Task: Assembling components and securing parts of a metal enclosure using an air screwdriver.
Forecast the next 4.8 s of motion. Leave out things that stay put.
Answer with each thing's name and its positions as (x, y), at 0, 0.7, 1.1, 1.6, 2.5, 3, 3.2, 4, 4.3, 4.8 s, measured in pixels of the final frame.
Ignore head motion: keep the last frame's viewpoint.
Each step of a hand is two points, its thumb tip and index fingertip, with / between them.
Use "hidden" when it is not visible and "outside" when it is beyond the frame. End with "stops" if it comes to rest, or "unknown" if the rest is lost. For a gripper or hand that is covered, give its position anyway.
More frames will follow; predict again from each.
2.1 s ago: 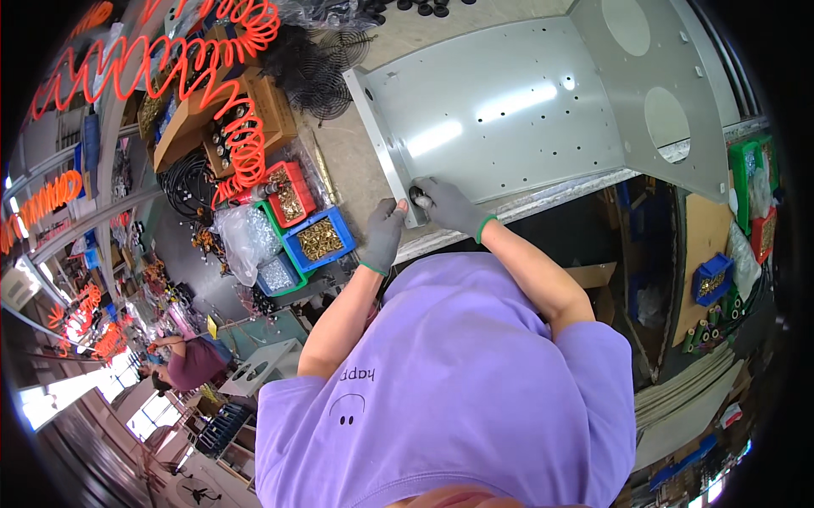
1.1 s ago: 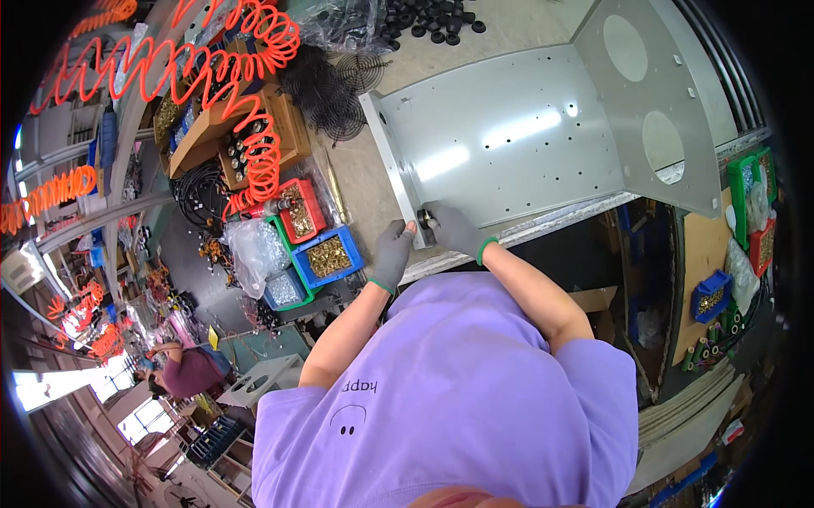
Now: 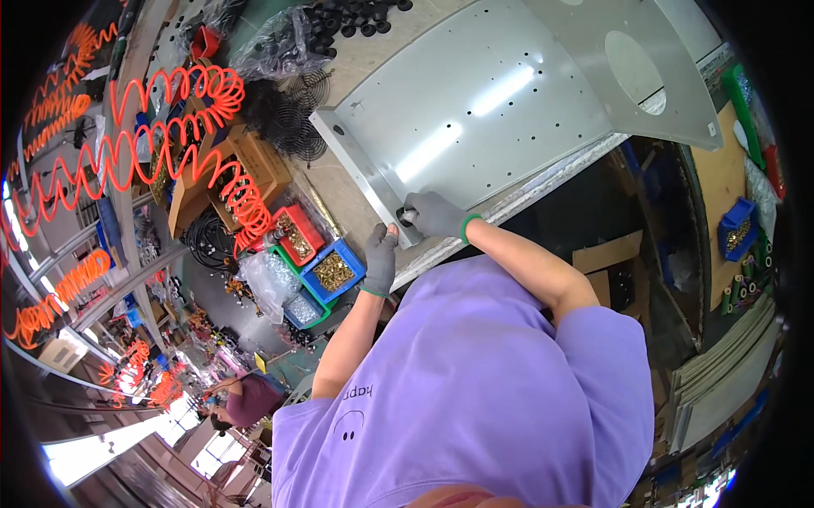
black round fitting with brass core: (404, 216) (401, 217) (402, 217) (407, 217) (414, 212) (422, 209) (431, 209) (407, 216) hidden hidden
black round fitting with brass core: hidden hidden hidden hidden hidden hidden hidden (221, 206) (303, 217) (364, 210)
left hand: (393, 225)/(396, 227) (389, 226)/(396, 225) (391, 226)/(398, 223) (394, 225)/(398, 232) (403, 223)/(405, 229) (396, 222)/(408, 217) (313, 221)/(317, 217) (230, 200)/(222, 199) (305, 226)/(272, 218) (356, 234)/(344, 217)
right hand: (409, 213)/(411, 206) (406, 216)/(405, 209) (410, 216)/(408, 211) (418, 217)/(407, 205) (413, 198)/(417, 189) (428, 203)/(425, 191) (429, 206)/(426, 197) (399, 191)/(399, 181) (319, 199)/(320, 209) (371, 185)/(370, 214)

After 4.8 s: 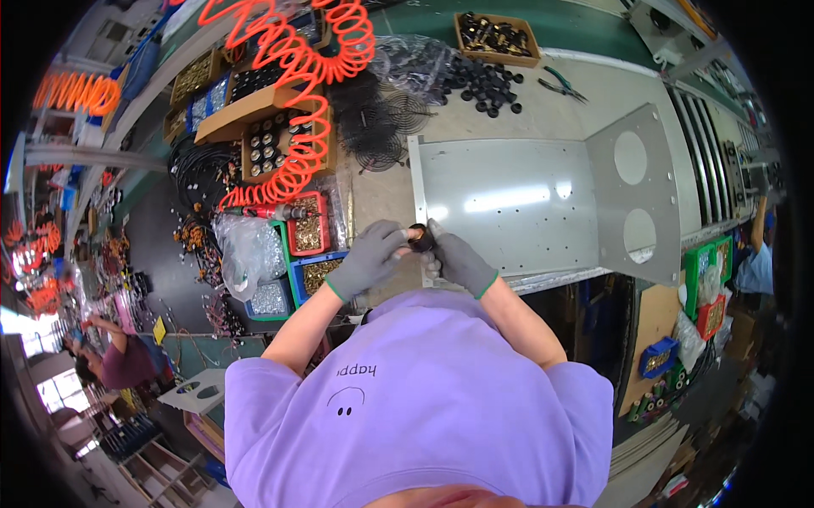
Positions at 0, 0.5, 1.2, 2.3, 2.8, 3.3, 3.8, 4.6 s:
black round fitting with brass core: (421, 237) (404, 256) (402, 249) (395, 233) (395, 223) (403, 225) (407, 219) (394, 184)
silver ring nut: hidden hidden hidden hidden (421, 227) hidden hidden (431, 178)
left hand: (408, 253)/(410, 234) (404, 269)/(396, 253) (409, 258)/(396, 243) (387, 231)/(385, 238) (389, 223)/(386, 228) (398, 223)/(395, 229) (402, 218)/(407, 228) (394, 167)/(401, 171)
right hand: (432, 221)/(416, 243) (417, 241)/(411, 263) (415, 233)/(406, 250) (409, 233)/(412, 220) (415, 224)/(412, 212) (422, 220)/(410, 214) (414, 223)/(417, 203) (425, 181)/(429, 167)

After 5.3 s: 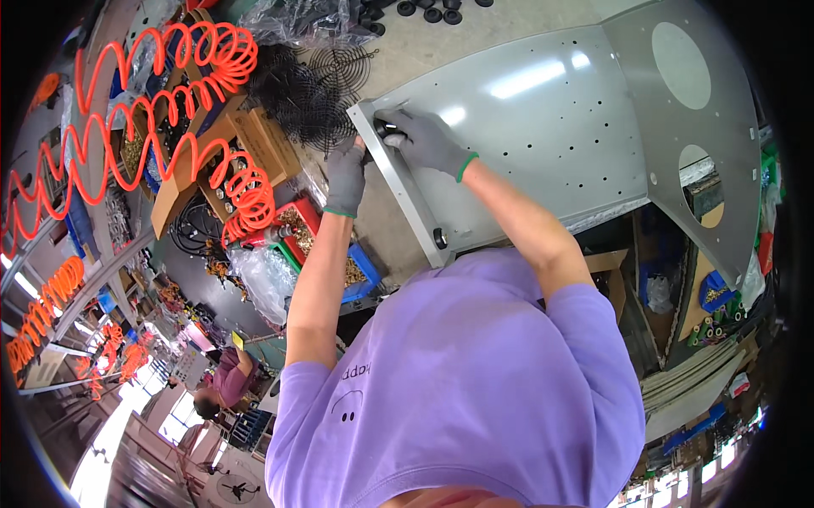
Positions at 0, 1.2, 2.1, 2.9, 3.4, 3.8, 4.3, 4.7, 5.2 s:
black round fitting with brass core: (370, 142) (380, 128) (385, 128) stops
left hand: (359, 137)/(372, 135) (374, 139)/(374, 149) (374, 138)/(377, 142) (376, 137)/(378, 140) stops
right hand: (387, 141)/(381, 115) (385, 134)/(382, 118) (389, 124)/(386, 116) (391, 126)/(384, 116) (386, 115)/(389, 125) (393, 124)/(393, 123) stops

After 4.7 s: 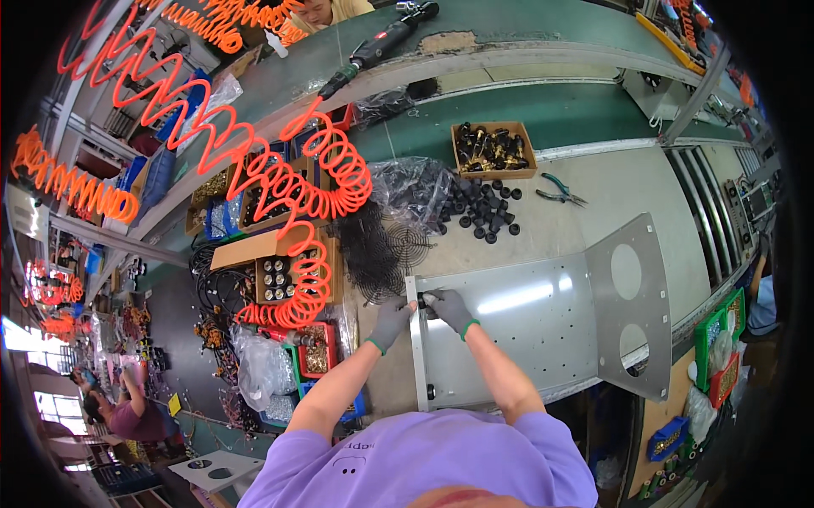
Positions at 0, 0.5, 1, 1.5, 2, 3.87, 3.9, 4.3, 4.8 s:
right hand: (426, 297)/(422, 298) (427, 299)/(425, 293) (430, 299)/(426, 295) (429, 299)/(425, 295) (430, 290)/(433, 280) (425, 296)/(421, 296) (426, 297)/(422, 296) (427, 301)/(425, 291) (427, 295)/(426, 298)

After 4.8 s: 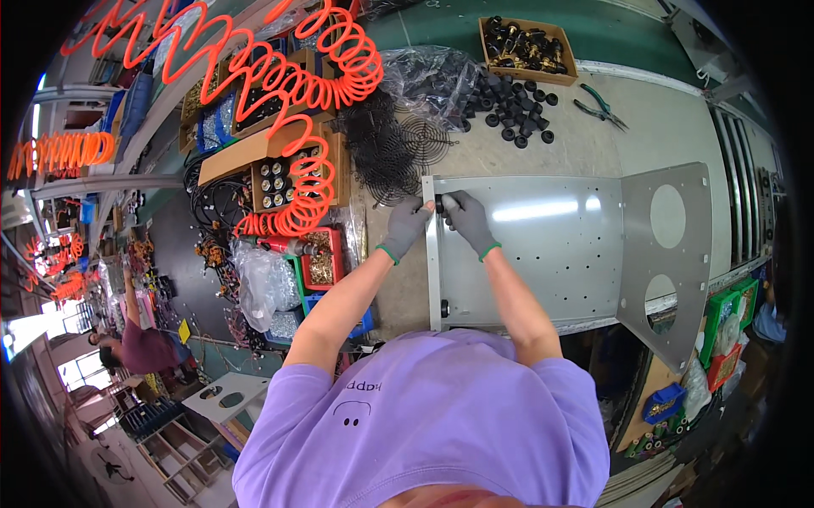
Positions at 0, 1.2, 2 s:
black round fitting with brass core: (439, 204) (445, 203) (418, 219)
left hand: (432, 205)/(423, 210) (438, 203)/(431, 206) (374, 12)/(371, 1)
right hand: (445, 199)/(443, 201) (453, 206)/(452, 196) outside

